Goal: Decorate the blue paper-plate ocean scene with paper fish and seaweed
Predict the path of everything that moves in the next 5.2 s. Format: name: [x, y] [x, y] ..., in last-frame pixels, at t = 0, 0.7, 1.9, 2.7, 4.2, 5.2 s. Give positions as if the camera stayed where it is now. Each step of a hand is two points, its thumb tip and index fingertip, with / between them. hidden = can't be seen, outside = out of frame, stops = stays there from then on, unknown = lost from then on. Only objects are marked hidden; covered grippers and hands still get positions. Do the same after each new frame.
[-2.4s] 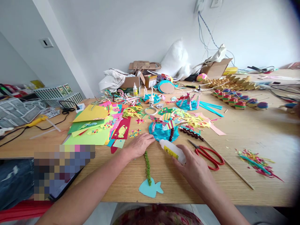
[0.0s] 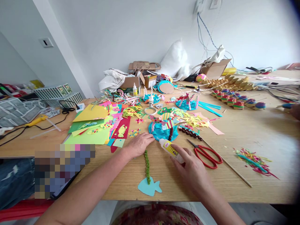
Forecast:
white glue bottle with yellow label: [172, 150] [173, 148] [172, 139] [165, 130] [161, 129] [160, 129]
right hand: [174, 155]/[170, 146] [173, 153]/[175, 143] [173, 142]/[176, 133] [163, 131]/[165, 125] [160, 130]/[160, 124] [159, 130]/[159, 124]

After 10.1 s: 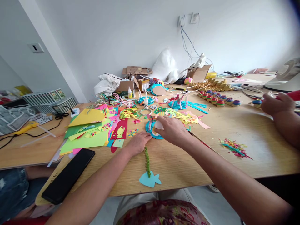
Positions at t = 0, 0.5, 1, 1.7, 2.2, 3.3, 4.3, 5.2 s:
white glue bottle with yellow label: [158, 126] [157, 127] [158, 127] [158, 127] [159, 126] [158, 127] [160, 128] [169, 133]
right hand: [156, 128]/[156, 122] [156, 128]/[156, 122] [156, 128]/[155, 122] [156, 128]/[155, 122] [157, 128]/[157, 122] [157, 129]/[157, 123] [158, 129]/[159, 124] [169, 134]/[172, 130]

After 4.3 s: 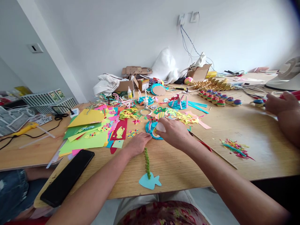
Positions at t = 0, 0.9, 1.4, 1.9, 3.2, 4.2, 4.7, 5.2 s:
white glue bottle with yellow label: [160, 128] [170, 134] [170, 133] [176, 132] [171, 138] [184, 137] [203, 123] [206, 123]
left hand: [146, 141]/[154, 138] [145, 140]/[154, 138] [146, 140]/[154, 139] [143, 139]/[148, 142] [178, 145]/[174, 136] [175, 156]/[172, 142] [143, 173]/[152, 175] [139, 188]/[150, 176]
right hand: [158, 129]/[159, 124] [169, 134]/[172, 130] [169, 134]/[171, 130] [180, 133]/[181, 132] [177, 141]/[175, 140] [178, 140]/[179, 135] [201, 122]/[203, 120] [208, 127]/[211, 126]

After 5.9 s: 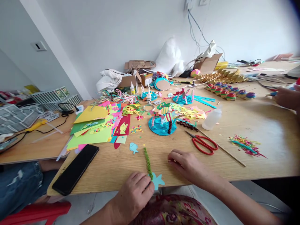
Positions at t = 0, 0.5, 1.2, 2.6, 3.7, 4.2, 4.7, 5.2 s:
light blue paper fish on green twisted stem: [152, 178] [148, 126] [153, 114] [152, 113] [157, 110] [157, 117] [156, 129] [163, 125]
left hand: [150, 189]/[154, 188] [140, 123]/[139, 124] [154, 136]/[154, 130] [153, 134]/[153, 134] [153, 131]/[154, 131] [156, 135]/[156, 134] [154, 139]/[153, 141] [155, 139]/[155, 139]
right hand: [170, 160]/[170, 166] [160, 149]/[155, 142] [155, 136]/[155, 138] [153, 136]/[154, 140] [153, 133]/[154, 136] [156, 133]/[157, 137] [154, 137]/[157, 140] [155, 139]/[158, 141]

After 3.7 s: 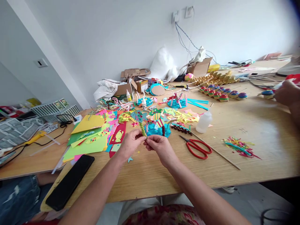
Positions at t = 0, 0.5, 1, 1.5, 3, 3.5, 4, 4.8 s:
light blue paper fish on green twisted stem: [140, 119] [142, 126] [141, 138] [147, 133] [140, 126] [145, 128] stops
left hand: [145, 138]/[146, 138] [149, 142]/[149, 141] [147, 146]/[147, 148] [148, 146]/[148, 146] [148, 137]/[149, 136] [149, 137]/[151, 137] stops
right hand: [145, 140]/[146, 143] [147, 140]/[149, 144] [146, 144]/[150, 147] [148, 146]/[150, 148] [169, 143]/[166, 147] [170, 147]/[166, 150] stops

